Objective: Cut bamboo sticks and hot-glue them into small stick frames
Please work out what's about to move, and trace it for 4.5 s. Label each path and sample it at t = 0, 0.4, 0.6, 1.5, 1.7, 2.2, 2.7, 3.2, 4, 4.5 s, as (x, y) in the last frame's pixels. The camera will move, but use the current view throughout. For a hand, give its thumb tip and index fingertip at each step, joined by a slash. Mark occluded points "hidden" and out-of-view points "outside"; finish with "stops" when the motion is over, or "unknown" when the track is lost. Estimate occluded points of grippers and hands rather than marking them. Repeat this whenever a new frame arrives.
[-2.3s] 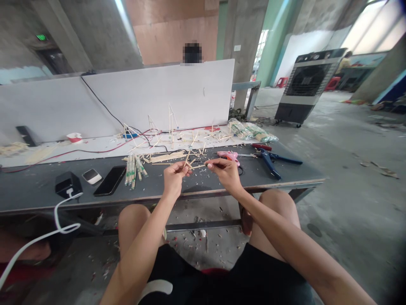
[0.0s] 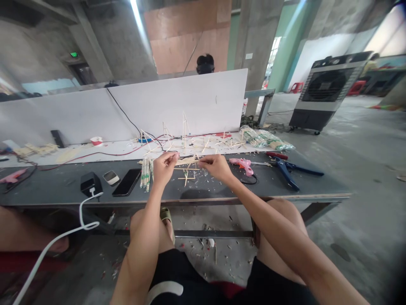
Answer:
single bamboo stick: hidden (179, 157) (181, 161) (169, 160) (171, 161) (157, 161) (173, 161) (182, 164) stops
left hand: (180, 156)/(181, 155) (178, 159)/(178, 157) (180, 162)/(179, 161) (171, 156)/(170, 156) (170, 155)/(170, 155) (155, 152)/(154, 153) (172, 160)/(172, 158) (179, 162)/(181, 162) (179, 164)/(181, 164) (180, 166)/(180, 167)
right hand: (198, 164)/(197, 166) (182, 159)/(182, 161) (183, 161)/(183, 163) (197, 154)/(191, 152) (190, 165)/(182, 161) (233, 130)/(228, 134) (198, 159)/(194, 157) (187, 165)/(186, 167) stops

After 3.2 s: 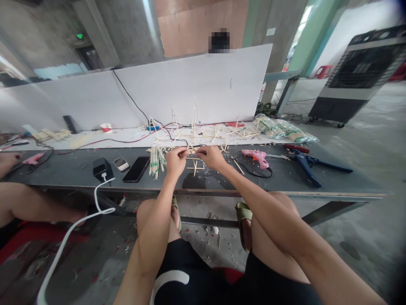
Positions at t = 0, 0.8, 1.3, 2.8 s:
left hand: (188, 151)/(190, 151) (189, 152)/(190, 152) (189, 154)/(189, 155) (191, 172)/(187, 181)
right hand: (197, 153)/(195, 156) (197, 155)/(195, 157) (197, 156)/(196, 155) (256, 170)/(255, 175)

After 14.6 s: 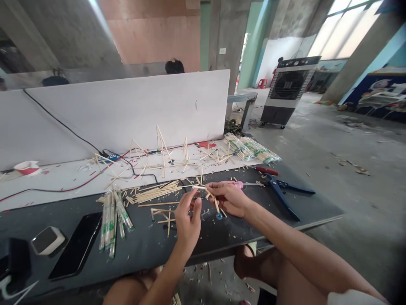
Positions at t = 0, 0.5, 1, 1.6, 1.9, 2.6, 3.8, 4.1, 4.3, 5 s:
angled bamboo stick frame with blue tip: (212, 199) (212, 221) (213, 229) (209, 228) (208, 226) (210, 228) (203, 227) stops
pink hot glue gun: (235, 185) (235, 185) (235, 185) (235, 185) (235, 185) (235, 185) (243, 184) (260, 184) (250, 196) (247, 203)
left hand: (200, 200)/(200, 190) (207, 211)/(211, 213) (208, 218)/(213, 221) (204, 216)/(208, 219) (201, 214)/(205, 219) (200, 217)/(206, 218) (200, 221)/(200, 214) (201, 212)/(201, 209) (204, 213)/(204, 210) (204, 215)/(203, 213)
right hand: (206, 189)/(207, 188) (215, 200)/(210, 198) (220, 204)/(215, 211) (220, 209)/(218, 214) (216, 174)/(213, 175) (219, 147)/(219, 148) (246, 191)/(250, 190) (252, 196)/(252, 191) (244, 210)/(244, 204) (242, 215)/(250, 217)

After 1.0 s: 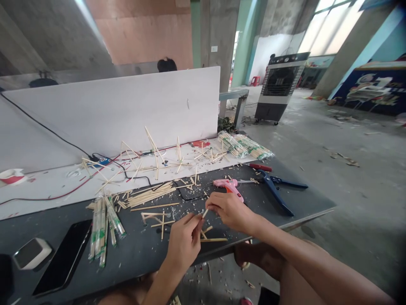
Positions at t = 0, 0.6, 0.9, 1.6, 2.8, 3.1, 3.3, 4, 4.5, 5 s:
angled bamboo stick frame with blue tip: (207, 231) (203, 230) (202, 229) (204, 230) (195, 230) (196, 228) (197, 228) (197, 231) stops
pink hot glue gun: (229, 186) (229, 186) (229, 186) (229, 186) (238, 182) (253, 182) (243, 195) (239, 202) (244, 208) (246, 211)
left hand: (200, 220)/(206, 223) (196, 219)/(201, 222) (193, 217)/(198, 222) (192, 220)/(198, 221) (192, 224)/(193, 216) (194, 215)/(194, 211) (196, 215)/(196, 212) (196, 218)/(196, 216) stops
right hand: (213, 205)/(208, 213) (214, 210)/(212, 215) (210, 174)/(207, 175) (213, 146)/(213, 147) (240, 190)/(244, 189) (245, 195)/(245, 190) (237, 210)/(237, 204) (236, 215)/(244, 217) (239, 217)/(246, 216) (239, 216)/(247, 216)

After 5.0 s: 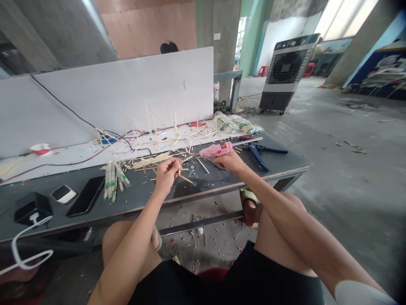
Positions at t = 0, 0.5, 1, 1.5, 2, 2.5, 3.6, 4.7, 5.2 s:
right hand: (216, 162)/(222, 162) (214, 162)/(220, 164) (214, 152)/(221, 156) (191, 166)/(191, 167) (212, 147)/(212, 150) unknown

